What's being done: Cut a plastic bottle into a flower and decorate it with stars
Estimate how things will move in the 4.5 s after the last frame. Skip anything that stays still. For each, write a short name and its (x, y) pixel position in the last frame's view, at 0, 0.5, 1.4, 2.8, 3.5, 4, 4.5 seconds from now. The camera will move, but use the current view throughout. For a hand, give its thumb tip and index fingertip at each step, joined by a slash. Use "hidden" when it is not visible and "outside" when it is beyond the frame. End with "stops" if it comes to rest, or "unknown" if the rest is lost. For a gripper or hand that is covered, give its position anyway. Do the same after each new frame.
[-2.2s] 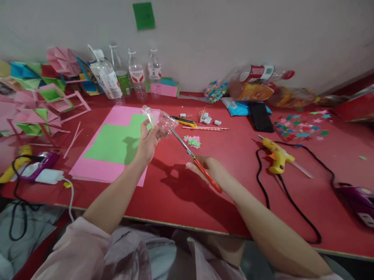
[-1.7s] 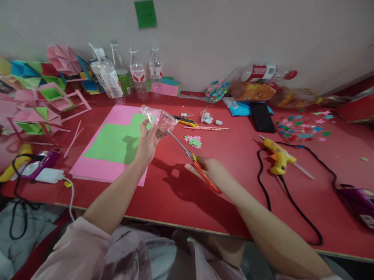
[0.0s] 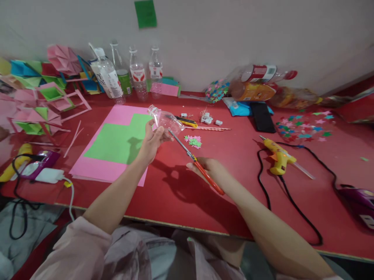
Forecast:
clear plastic bottle top: (166, 121) (166, 121) (169, 123) (175, 129) stops
left hand: (164, 126)/(158, 122) (163, 125)/(158, 121) (159, 123)/(159, 123) (170, 130)/(167, 125) (172, 132)/(168, 125) stops

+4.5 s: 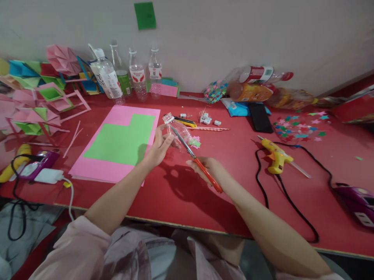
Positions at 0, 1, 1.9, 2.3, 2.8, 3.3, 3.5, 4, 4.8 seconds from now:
clear plastic bottle top: (176, 131) (158, 117) (163, 118) (162, 117) (162, 117) (168, 121) (169, 121) (169, 121) (172, 124)
left hand: (173, 134)/(169, 125) (161, 130)/(150, 114) (164, 131)/(155, 115) (162, 132)/(154, 113) (163, 131)/(154, 113) (168, 135)/(161, 118) (167, 135)/(161, 118) (168, 136)/(163, 119) (170, 138)/(165, 121)

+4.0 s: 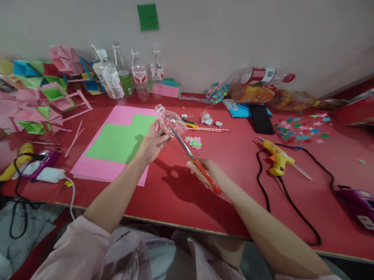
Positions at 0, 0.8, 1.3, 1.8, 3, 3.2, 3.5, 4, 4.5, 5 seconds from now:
clear plastic bottle top: (170, 121) (174, 124) (177, 127) (177, 126) (176, 127) (178, 129) (178, 129) (180, 130) (179, 130) (176, 126)
left hand: (170, 136)/(164, 120) (172, 139)/(167, 121) (176, 142)/(171, 121) (176, 141)/(170, 121) (178, 143)/(169, 121) (178, 144)/(170, 122) (178, 144)/(170, 123) (180, 146)/(172, 124) (181, 147)/(172, 124) (177, 140)/(167, 120)

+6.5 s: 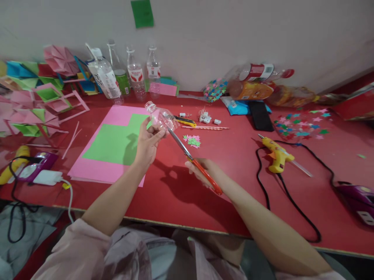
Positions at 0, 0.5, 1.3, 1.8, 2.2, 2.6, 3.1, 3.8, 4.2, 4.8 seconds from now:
clear plastic bottle top: (161, 117) (162, 118) (163, 118) (157, 116) (161, 117) (160, 117) (164, 119) (167, 121) (168, 122) (168, 124)
left hand: (165, 130)/(153, 115) (165, 129)/(153, 116) (164, 130)/(157, 129) (161, 129)/(155, 127) (163, 129)/(158, 128) (163, 129)/(157, 129) (167, 132)/(164, 131) (170, 134)/(167, 134) (171, 134)/(168, 134) (172, 136)/(169, 136)

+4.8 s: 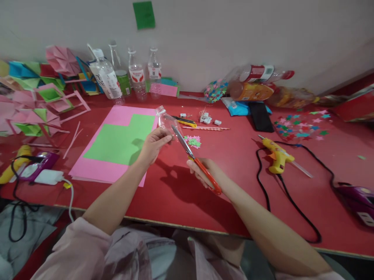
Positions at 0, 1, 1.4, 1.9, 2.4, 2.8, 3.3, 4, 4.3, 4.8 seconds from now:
clear plastic bottle top: (169, 124) (172, 127) (172, 126) (173, 128) (173, 128) (173, 129) (176, 132) (176, 129) (175, 129) (152, 115)
left hand: (173, 136)/(170, 136) (171, 133)/(171, 137) (173, 135)/(173, 139) (174, 136)/(175, 140) (175, 137)/(176, 142) (175, 138)/(176, 143) (177, 139)/(178, 144) (177, 140)/(177, 144) (177, 140)/(176, 143) (160, 128)/(155, 123)

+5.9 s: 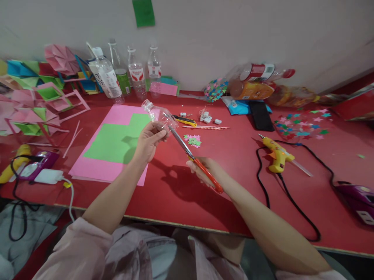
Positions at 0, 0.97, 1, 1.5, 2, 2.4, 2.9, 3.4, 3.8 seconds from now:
clear plastic bottle top: (159, 117) (167, 120) (167, 121) (172, 124) (170, 123) (172, 124) (173, 126) (175, 129) (175, 129)
left hand: (167, 131)/(161, 127) (172, 136)/(167, 132) (172, 136)/(167, 132) (175, 140)/(171, 136) (176, 139)/(170, 137) (177, 142)/(172, 140) (178, 145)/(174, 142) (179, 147)/(175, 145) (180, 148)/(176, 145)

